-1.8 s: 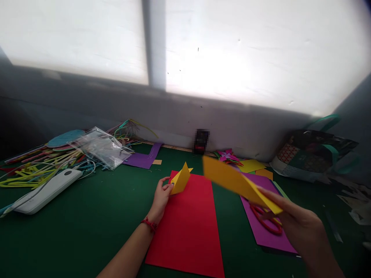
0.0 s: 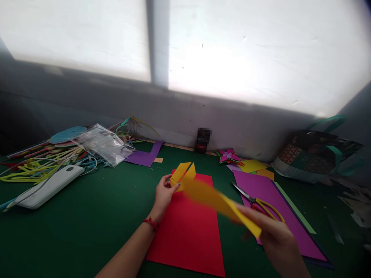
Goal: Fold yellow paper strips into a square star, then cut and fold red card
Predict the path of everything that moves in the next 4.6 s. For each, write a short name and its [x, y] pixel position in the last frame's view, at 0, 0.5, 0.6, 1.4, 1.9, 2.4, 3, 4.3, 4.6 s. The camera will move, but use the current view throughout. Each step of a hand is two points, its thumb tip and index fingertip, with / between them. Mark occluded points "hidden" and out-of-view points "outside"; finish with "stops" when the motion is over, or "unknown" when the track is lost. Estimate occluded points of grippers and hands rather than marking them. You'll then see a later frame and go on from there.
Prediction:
folded yellow paper star piece: [183, 174] [185, 177] [186, 172] [202, 190] [203, 198] [202, 211] [198, 212] [202, 219] [201, 220]
long yellow paper strip: [219, 202] [207, 230] [219, 201] [251, 198] stops
left hand: [180, 182]/[174, 175] [181, 183]/[176, 177] [181, 183]/[176, 177] [197, 195]/[194, 191] [198, 201]/[199, 199] [189, 192]/[199, 194] [198, 199]/[195, 185] [202, 202]/[202, 202] [202, 202]/[204, 201]
right hand: [254, 222]/[242, 208] [249, 232]/[234, 220] [256, 220]/[247, 206] [206, 197]/[200, 197] [207, 203]/[202, 199] [207, 206]/[203, 206] [210, 200]/[206, 195] [208, 199]/[205, 205] [208, 200]/[205, 206]

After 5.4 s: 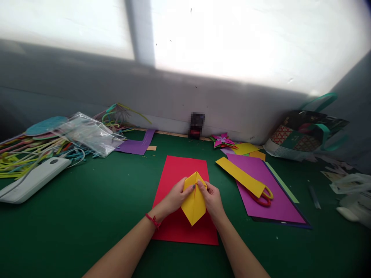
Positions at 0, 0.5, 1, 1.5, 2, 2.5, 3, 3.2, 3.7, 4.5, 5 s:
folded yellow paper star piece: [194, 199] [196, 194] [202, 185] [208, 175] [197, 173] [197, 175] [215, 188] [210, 186] [198, 180] [198, 208] [200, 196]
left hand: [195, 184]/[196, 184] [194, 183]/[193, 185] [187, 176]/[188, 172] [186, 173]/[197, 183] [192, 181]/[192, 178] [193, 182]/[195, 179] [195, 188]/[204, 181] [194, 183]/[195, 170] [188, 177]/[191, 175] [193, 184]/[196, 192] [195, 186]/[200, 185]
right hand: [201, 183]/[199, 190] [202, 182]/[202, 189] [213, 179]/[211, 183] [212, 183]/[211, 171] [205, 182]/[204, 170] [198, 185]/[195, 179] [210, 177]/[202, 171] [206, 177]/[198, 174] [214, 182]/[223, 164] [195, 208]/[189, 203] [200, 202]/[195, 196]

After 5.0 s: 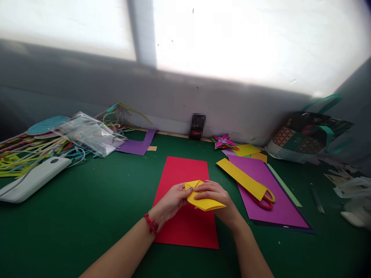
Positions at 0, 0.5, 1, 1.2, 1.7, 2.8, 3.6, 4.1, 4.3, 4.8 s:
folded yellow paper star piece: [200, 198] [197, 185] [198, 184] [198, 184] [200, 185] [185, 172] [199, 179] [192, 191] [190, 183] [191, 187]
left hand: [195, 188]/[201, 186] [192, 184]/[196, 180] [195, 185]/[199, 181] [195, 185]/[198, 180] [196, 187]/[199, 181] [184, 178]/[182, 171] [192, 180]/[195, 182] [192, 184]/[188, 193] [187, 177]/[184, 188] [189, 180]/[185, 191]
right hand: [200, 205]/[195, 198] [196, 194]/[196, 190] [199, 186]/[201, 189] [200, 185]/[204, 185] [204, 184]/[207, 189] [203, 183]/[198, 187] [199, 185]/[197, 192] [196, 194]/[201, 203] [201, 187]/[194, 198] [199, 194]/[185, 200]

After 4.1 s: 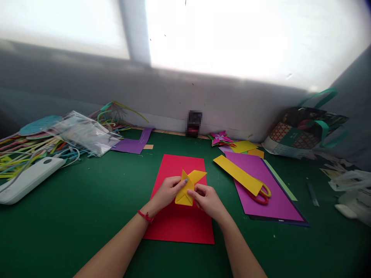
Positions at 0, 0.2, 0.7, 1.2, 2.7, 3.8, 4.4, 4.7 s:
folded yellow paper star piece: [187, 188] [185, 180] [186, 184] [186, 185] [184, 182] [180, 177] [183, 180] [184, 180]
left hand: [187, 181]/[184, 191] [182, 175]/[180, 185] [184, 177]/[180, 188] [184, 177]/[179, 188] [187, 181]/[186, 185] [183, 175]/[182, 180] [187, 179]/[186, 183] [186, 179]/[187, 183]
right hand: [191, 190]/[197, 199] [196, 184]/[189, 194] [194, 191]/[180, 197] [187, 194]/[178, 197] [189, 190]/[179, 212] [190, 184]/[180, 202] [185, 187]/[180, 203] [184, 188]/[180, 204]

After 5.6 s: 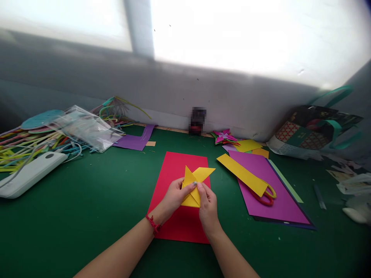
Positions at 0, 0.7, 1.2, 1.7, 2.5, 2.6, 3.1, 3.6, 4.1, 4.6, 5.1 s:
folded yellow paper star piece: [193, 185] [182, 176] [184, 178] [188, 181] [187, 180] [187, 180] [187, 181] [195, 189] [194, 185] [201, 179] [207, 180]
left hand: [196, 183]/[197, 185] [185, 173]/[185, 176] [187, 174]/[186, 179] [191, 179]/[191, 183] [190, 178]/[189, 181] [189, 178]/[189, 182] [190, 178]/[190, 182] [198, 187]/[199, 188] [195, 181]/[197, 186] [199, 189]/[202, 184] [192, 180]/[203, 186]
right hand: [199, 184]/[192, 186] [191, 183]/[181, 191] [189, 188]/[188, 203] [189, 188]/[189, 202] [191, 187]/[193, 206] [191, 188]/[193, 206] [191, 191]/[193, 207] [199, 186]/[199, 198] [199, 180]/[199, 186] [207, 177]/[207, 183] [208, 181]/[209, 185]

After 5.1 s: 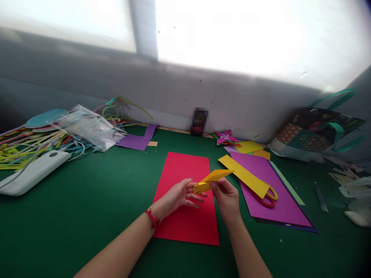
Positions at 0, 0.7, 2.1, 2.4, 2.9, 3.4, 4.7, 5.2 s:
folded yellow paper star piece: [209, 181] [201, 183] [202, 183] [203, 183] [205, 183] [207, 183] [210, 184] [207, 184]
left hand: [195, 181]/[205, 187] [196, 183]/[198, 181] [200, 188]/[202, 179] [201, 187]/[201, 179] [203, 192]/[204, 182] [200, 189]/[199, 196] [204, 193]/[201, 175] [200, 189]/[196, 195]
right hand: [211, 182]/[212, 185] [211, 182]/[207, 171] [205, 182]/[205, 181] [206, 180]/[205, 178] [207, 179]/[207, 177] [208, 179]/[207, 178] [213, 178]/[216, 174] [210, 179]/[210, 178]

